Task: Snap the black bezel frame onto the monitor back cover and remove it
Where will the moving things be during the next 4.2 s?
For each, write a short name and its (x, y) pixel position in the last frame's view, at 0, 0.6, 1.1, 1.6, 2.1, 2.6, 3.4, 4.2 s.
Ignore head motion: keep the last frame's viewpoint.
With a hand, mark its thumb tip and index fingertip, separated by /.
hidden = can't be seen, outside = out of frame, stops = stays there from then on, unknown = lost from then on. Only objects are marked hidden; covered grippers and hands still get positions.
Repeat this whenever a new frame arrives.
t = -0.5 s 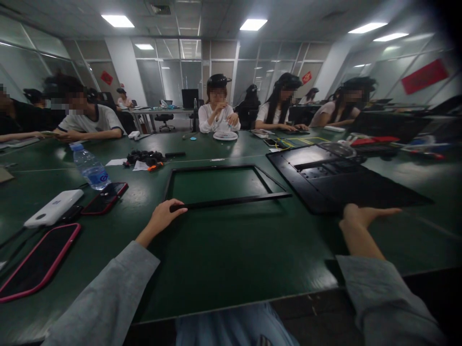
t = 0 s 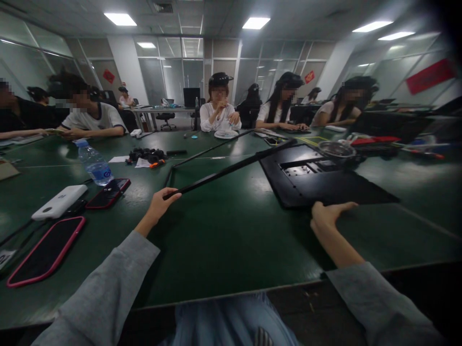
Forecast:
black monitor bezel frame: (222, 172) (221, 166) (231, 193) (230, 199) (224, 200) (219, 202) stops
left hand: (181, 194)/(178, 192) (175, 190)/(171, 188) (190, 199)/(187, 194) (188, 198)/(186, 189) (167, 191)/(164, 187) (161, 191)/(159, 188) (163, 191)/(159, 190) (174, 191)/(173, 181)

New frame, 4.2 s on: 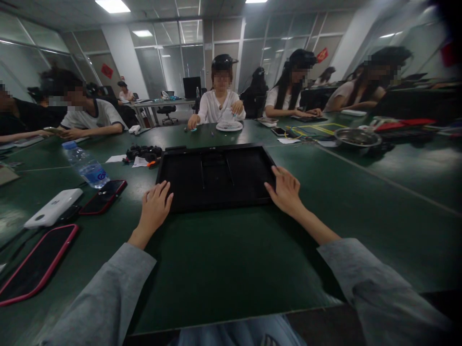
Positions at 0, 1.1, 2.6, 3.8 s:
right hand: (270, 183)/(271, 168) (267, 187)/(263, 181) (267, 187)/(263, 181) (277, 181)/(272, 175)

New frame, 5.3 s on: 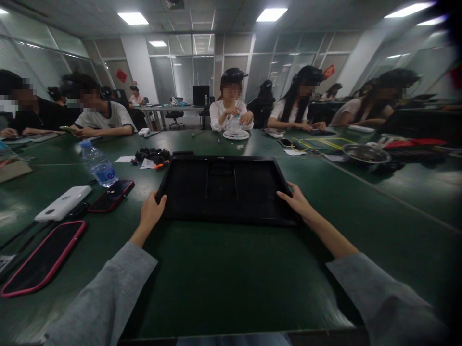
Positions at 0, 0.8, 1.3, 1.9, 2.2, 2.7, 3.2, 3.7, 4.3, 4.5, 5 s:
black monitor bezel frame: (227, 219) (275, 193) (288, 191) (309, 187) (281, 183) (234, 217) (224, 216) stops
black monitor back cover: (224, 188) (299, 179) (319, 181) (355, 183) stops
left hand: (164, 195)/(160, 191) (166, 194)/(158, 187) (166, 194)/(158, 187) (164, 194)/(160, 189) (158, 193)/(155, 189) (155, 187)/(147, 179) (163, 194)/(163, 192) (167, 199)/(164, 196) stops

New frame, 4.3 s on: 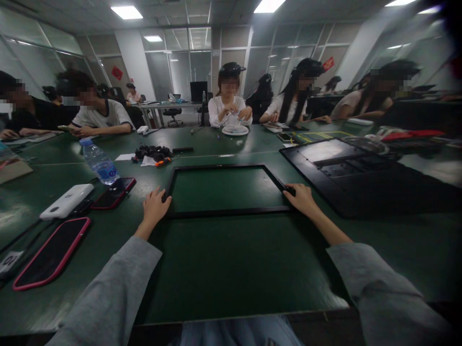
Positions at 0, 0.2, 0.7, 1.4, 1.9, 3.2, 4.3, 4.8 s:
black monitor bezel frame: (227, 212) (227, 212) (227, 212) (227, 213) (228, 213) (228, 210) (232, 199) (233, 183)
left hand: (169, 196)/(166, 191) (169, 197)/(166, 190) (169, 196)/(167, 190) (168, 198)/(168, 192) (168, 198)/(169, 192) (197, 214)/(191, 198) (194, 207)/(188, 205) (190, 202)/(185, 201)

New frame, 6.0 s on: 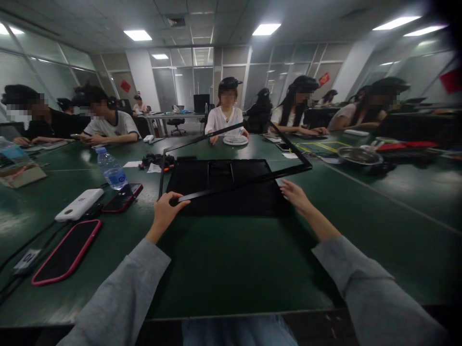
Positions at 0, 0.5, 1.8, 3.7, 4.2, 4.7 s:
black monitor bezel frame: (232, 185) (232, 207) (226, 212) hidden (310, 192) (310, 192)
black monitor back cover: (225, 186) (224, 182) (224, 185) hidden (353, 187) (345, 185)
left hand: (187, 200)/(181, 199) (191, 208)/(185, 204) (170, 196)/(166, 191) (167, 195)/(167, 196) stops

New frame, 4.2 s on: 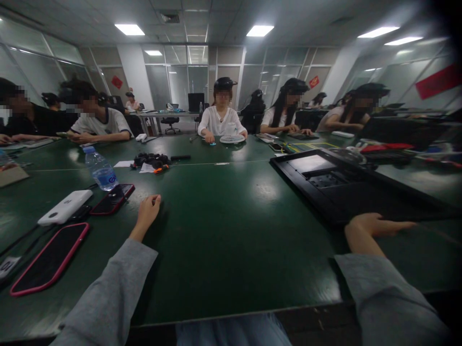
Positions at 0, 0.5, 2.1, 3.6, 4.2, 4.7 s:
black monitor bezel frame: (300, 191) (300, 192) (224, 218) (233, 200) (220, 165) (229, 201)
black monitor back cover: (339, 186) (331, 184) (331, 184) hidden (255, 184) (222, 183)
left hand: (160, 196)/(160, 197) (159, 197)/(160, 198) (168, 200)/(164, 197) (186, 209)/(180, 208) (177, 197)/(172, 197) (183, 205)/(177, 202)
right hand: (375, 207)/(417, 205) (368, 198)/(415, 189) (275, 196)/(272, 186) unknown

